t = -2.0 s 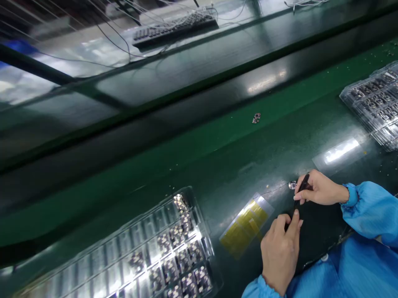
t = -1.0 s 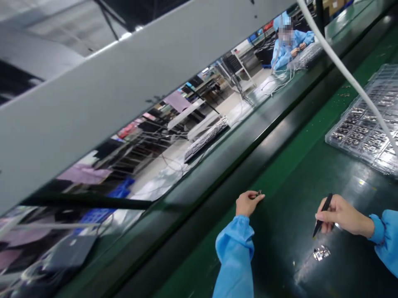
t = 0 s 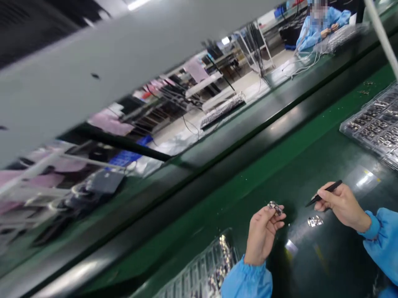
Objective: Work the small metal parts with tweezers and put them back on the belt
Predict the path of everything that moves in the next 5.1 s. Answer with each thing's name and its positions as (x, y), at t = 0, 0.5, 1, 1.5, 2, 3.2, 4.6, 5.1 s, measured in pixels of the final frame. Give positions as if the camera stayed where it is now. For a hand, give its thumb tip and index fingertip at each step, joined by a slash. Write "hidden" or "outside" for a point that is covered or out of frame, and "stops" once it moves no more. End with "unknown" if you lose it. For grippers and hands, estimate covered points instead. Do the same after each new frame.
black tweezers: (325, 193) (312, 203) (312, 204) (312, 205) (313, 221) (326, 227) stops
small metal part: (275, 208) (291, 217) (288, 217) (287, 217) (286, 217) (228, 202) stops
left hand: (276, 208)/(278, 210) (300, 217)/(296, 213) (300, 216)/(297, 211) (298, 215)/(297, 212) (292, 216)/(294, 216) (331, 284)/(328, 262) (327, 274)/(324, 253) (327, 274)/(324, 250)
right hand: (318, 191)/(318, 196) (302, 203)/(305, 205) (302, 203)/(304, 206) (302, 204)/(304, 207) (304, 222)/(298, 218) (319, 237)/(320, 239) stops

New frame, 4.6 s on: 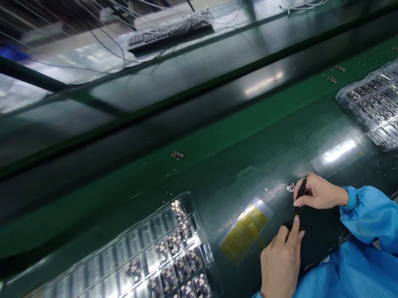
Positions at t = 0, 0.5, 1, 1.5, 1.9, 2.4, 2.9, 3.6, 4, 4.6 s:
black tweezers: (300, 193) (303, 194) (313, 181) (327, 163) (320, 164) (309, 172) (309, 174) (309, 173) (314, 187) (317, 177)
small metal part: (292, 188) (292, 188) (292, 188) (295, 182) (284, 178) (282, 177) (283, 178) (284, 178) (284, 179) (174, 159)
left hand: (297, 234)/(296, 217) (297, 234)/(297, 215) (296, 238)/(297, 219) (293, 186)/(296, 185) (287, 181)/(281, 176) (287, 182)/(278, 175) (287, 182)/(279, 176) (287, 181)/(280, 178) (287, 182)/(280, 179) (200, 155)/(186, 150)
right hand: (295, 203)/(296, 205) (296, 204)/(298, 205) (304, 189)/(306, 188) (320, 164)/(319, 166) (316, 161)/(313, 165) (301, 170)/(300, 175) (300, 171)/(299, 175) (300, 171)/(299, 175) (303, 188)/(301, 183) (307, 177)/(304, 172)

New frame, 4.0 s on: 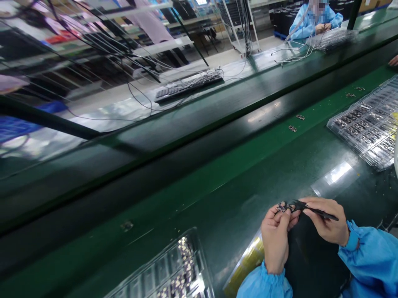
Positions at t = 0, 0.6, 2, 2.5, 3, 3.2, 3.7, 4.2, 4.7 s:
black tweezers: (316, 212) (318, 200) (309, 223) (309, 220) (308, 221) (308, 221) (310, 207) (305, 205) (311, 197)
small metal part: (286, 207) (197, 198) stops
small metal part: (292, 128) (292, 128) (292, 128) (292, 128) (292, 128) (292, 128) (292, 128) (278, 148) (263, 170)
left hand: (291, 208)/(284, 206) (211, 189)/(199, 185) (311, 272)/(307, 250) (311, 272)/(307, 250) (311, 272)/(307, 249) (311, 271)/(307, 249) (270, 231)/(266, 219) unknown
right hand: (306, 213)/(303, 208) (309, 202)/(306, 197) (300, 236)/(306, 234) (301, 234)/(304, 232) (300, 234)/(305, 231) (300, 233)/(306, 231) (303, 209)/(307, 210) (297, 206)/(299, 207) (306, 195)/(307, 199)

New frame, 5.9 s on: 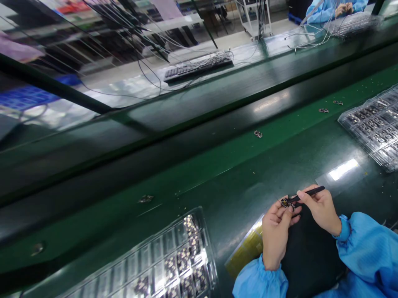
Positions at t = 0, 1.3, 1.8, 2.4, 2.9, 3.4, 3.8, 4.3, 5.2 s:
black tweezers: (307, 194) (309, 203) (308, 212) (311, 199) (308, 215) (308, 215) (310, 214) (315, 186) (306, 197)
small metal part: (288, 202) (226, 168) (196, 169) stops
small metal part: (258, 134) (258, 134) hidden hidden hidden hidden hidden (261, 245) (288, 210)
left hand: (294, 207)/(289, 199) (223, 168)/(223, 166) unknown
right hand: (298, 192)/(299, 197) (300, 205)/(299, 199) (300, 215)/(298, 207) (303, 203)/(303, 204) (301, 225)/(304, 223) (301, 227)/(306, 224) (302, 229)/(307, 223) (310, 185)/(311, 187) (298, 196)/(299, 199)

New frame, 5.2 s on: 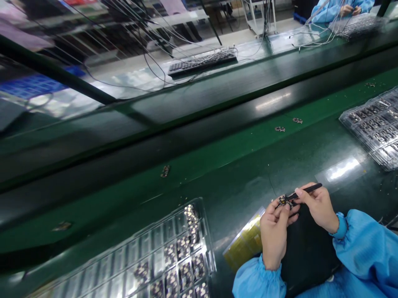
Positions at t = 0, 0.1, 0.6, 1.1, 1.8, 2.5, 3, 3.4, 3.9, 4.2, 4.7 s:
black tweezers: (304, 191) (304, 191) (304, 192) (312, 192) (308, 204) (305, 211) (308, 209) (309, 210) (312, 195) (308, 198) (311, 192)
small metal part: (286, 201) (286, 201) (286, 202) (278, 201) (170, 184) stops
small metal part: (280, 129) (280, 129) (280, 129) (280, 129) (280, 129) (280, 129) (280, 129) (280, 129) (280, 129) (232, 150) (238, 163)
left hand: (290, 204)/(286, 198) (290, 204)/(286, 198) (287, 203)/(285, 200) (275, 202)/(275, 200) (282, 240)/(287, 242) (307, 262)/(306, 241) (307, 263)/(306, 240) (308, 262)/(305, 238) (269, 224)/(268, 216) (238, 149)/(236, 153) (231, 145)/(230, 150)
right hand: (296, 190)/(297, 194) (296, 190)/(297, 194) (295, 191)/(296, 196) (303, 193)/(300, 188) (300, 212)/(303, 211) (299, 223)/(302, 221) (299, 223)/(306, 219) (299, 224)/(305, 221) (302, 200)/(305, 201) (300, 198)/(302, 201) (304, 193)/(307, 197)

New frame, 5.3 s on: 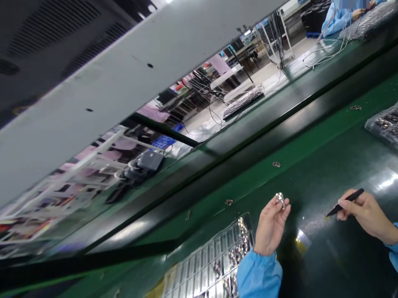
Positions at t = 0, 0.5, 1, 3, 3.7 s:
black tweezers: (345, 202) (336, 199) (334, 201) (337, 212) (335, 209)
small metal part: (280, 199) (319, 211) (315, 210) (270, 167) (270, 167)
small metal part: (276, 164) (276, 164) (276, 164) hidden (251, 198)
left hand: (282, 202)/(280, 197) (320, 212)/(315, 206) (321, 212)/(316, 207) (253, 177)/(249, 177) (255, 189)/(256, 190)
right hand: (339, 202)/(340, 206) (327, 198)/(329, 202) (325, 200)/(327, 203) (329, 213)/(326, 207) (330, 214)/(329, 215)

